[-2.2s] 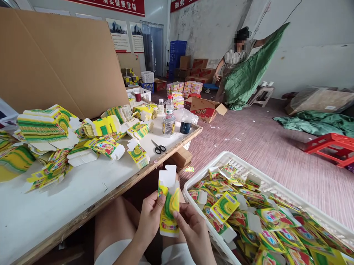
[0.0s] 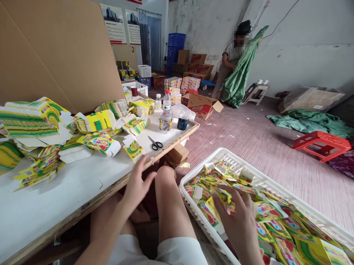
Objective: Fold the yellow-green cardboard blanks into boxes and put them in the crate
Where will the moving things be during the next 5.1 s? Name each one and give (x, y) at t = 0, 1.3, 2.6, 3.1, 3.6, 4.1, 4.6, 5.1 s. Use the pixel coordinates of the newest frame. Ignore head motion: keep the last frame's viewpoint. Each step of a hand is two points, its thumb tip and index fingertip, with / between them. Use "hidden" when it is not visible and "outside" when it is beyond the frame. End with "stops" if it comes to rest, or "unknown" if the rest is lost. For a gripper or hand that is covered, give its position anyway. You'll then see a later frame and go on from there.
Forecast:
yellow-green cardboard box: (133, 149) (166, 201) (172, 222) (171, 218) (172, 216) (207, 211) hidden hidden
left hand: (154, 172)/(149, 156) (161, 199)/(172, 190) (173, 214)/(169, 194) (172, 209)/(177, 191) (173, 211)/(177, 193) (167, 190)/(168, 175) (133, 160)/(135, 158) (132, 163)/(134, 161)
right hand: (210, 194)/(212, 188) (174, 201)/(172, 195) (182, 198)/(181, 185) (176, 204)/(175, 193) (178, 206)/(179, 194) (211, 198)/(208, 196) (222, 193)/(221, 190) (173, 202)/(169, 203)

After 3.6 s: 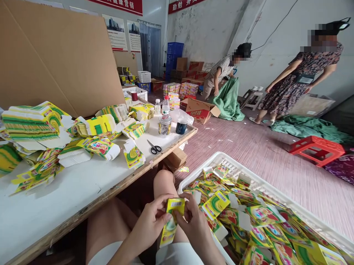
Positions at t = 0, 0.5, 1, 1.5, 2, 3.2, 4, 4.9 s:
yellow-green cardboard box: (171, 220) (205, 214) hidden hidden hidden hidden hidden hidden
yellow-green cardboard box: hidden hidden (133, 154) (133, 156) (166, 184) (171, 203) (175, 224) (174, 224)
left hand: (172, 215)/(176, 196) (166, 194)/(167, 179) (132, 164)/(134, 162) (132, 167)/(133, 164) (149, 206)/(160, 201) (168, 201)/(160, 185) (173, 219)/(171, 191) (174, 215)/(175, 196)
right hand: (177, 210)/(178, 198) (209, 201)/(206, 200) (220, 197)/(219, 195) (172, 206)/(169, 207) (185, 195)/(175, 192) (177, 204)/(177, 198) (185, 204)/(180, 196) (182, 202)/(178, 201)

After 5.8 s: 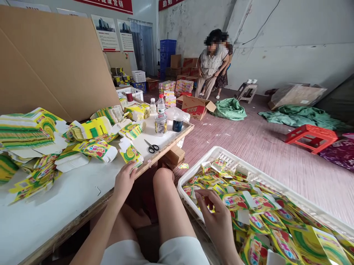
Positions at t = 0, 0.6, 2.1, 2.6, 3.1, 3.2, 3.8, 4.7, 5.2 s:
yellow-green cardboard box: (130, 153) (161, 182) (165, 216) (166, 206) (168, 224) (169, 226) (166, 216) stops
left hand: (137, 166)/(137, 159) (148, 194)/(156, 190) (167, 206)/(175, 207) (165, 198)/(166, 196) (167, 213)/(165, 198) (167, 216)/(165, 200) (165, 209)/(167, 193) (167, 209)/(171, 191) (168, 208)/(170, 189)
right hand: (198, 193)/(195, 194) (178, 191)/(171, 191) (181, 197)/(178, 200) (170, 201)/(171, 206) (176, 200)/(172, 205) (177, 199)/(174, 210) (175, 203)/(170, 192) (174, 203)/(172, 191) (174, 204)/(173, 192)

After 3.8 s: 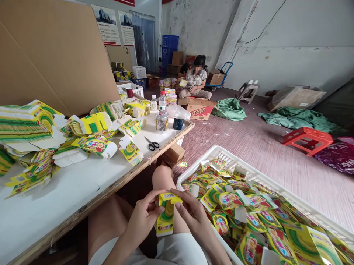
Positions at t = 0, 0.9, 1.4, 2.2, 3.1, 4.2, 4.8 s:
yellow-green cardboard box: hidden hidden hidden (130, 149) (160, 200) (166, 215) (163, 210)
left hand: (165, 207)/(167, 191) (167, 207)/(171, 189) (168, 206)/(171, 187) (135, 161)/(136, 156) (152, 195)/(165, 184) (162, 211)/(162, 193) (161, 206)/(165, 188)
right hand: (175, 201)/(170, 190) (174, 200)/(172, 189) (173, 202)/(173, 190) (185, 192)/(183, 191) (171, 200)/(169, 195) (172, 201)/(166, 197) (171, 196)/(168, 188)

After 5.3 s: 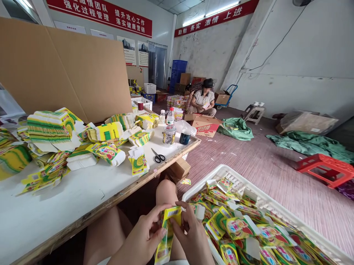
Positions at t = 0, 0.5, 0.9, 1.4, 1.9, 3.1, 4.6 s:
yellow-green cardboard box: (167, 233) (168, 234) (179, 238) hidden hidden hidden hidden
yellow-green cardboard box: hidden hidden hidden (138, 158) (140, 161) (166, 219) (169, 234)
left hand: (167, 230)/(173, 205) (169, 227)/(172, 206) (180, 219)/(188, 215) (145, 169)/(147, 162) (137, 174)/(145, 167) (164, 211)/(164, 207) (167, 229)/(174, 207)
right hand: (172, 216)/(174, 204) (173, 218)/(173, 206) (188, 218)/(186, 219) (202, 207)/(198, 205) (183, 208)/(180, 208) (169, 220)/(170, 223) (171, 221)/(174, 209)

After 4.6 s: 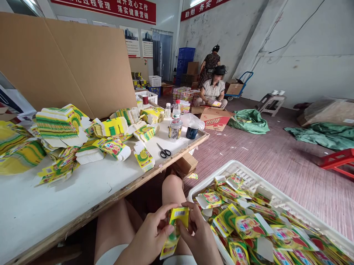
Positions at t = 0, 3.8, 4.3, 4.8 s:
yellow-green cardboard box: hidden (175, 205) (179, 212) (173, 226)
left hand: (173, 227)/(179, 205) (171, 236)/(168, 199) (174, 243)/(171, 201) (168, 230)/(175, 205)

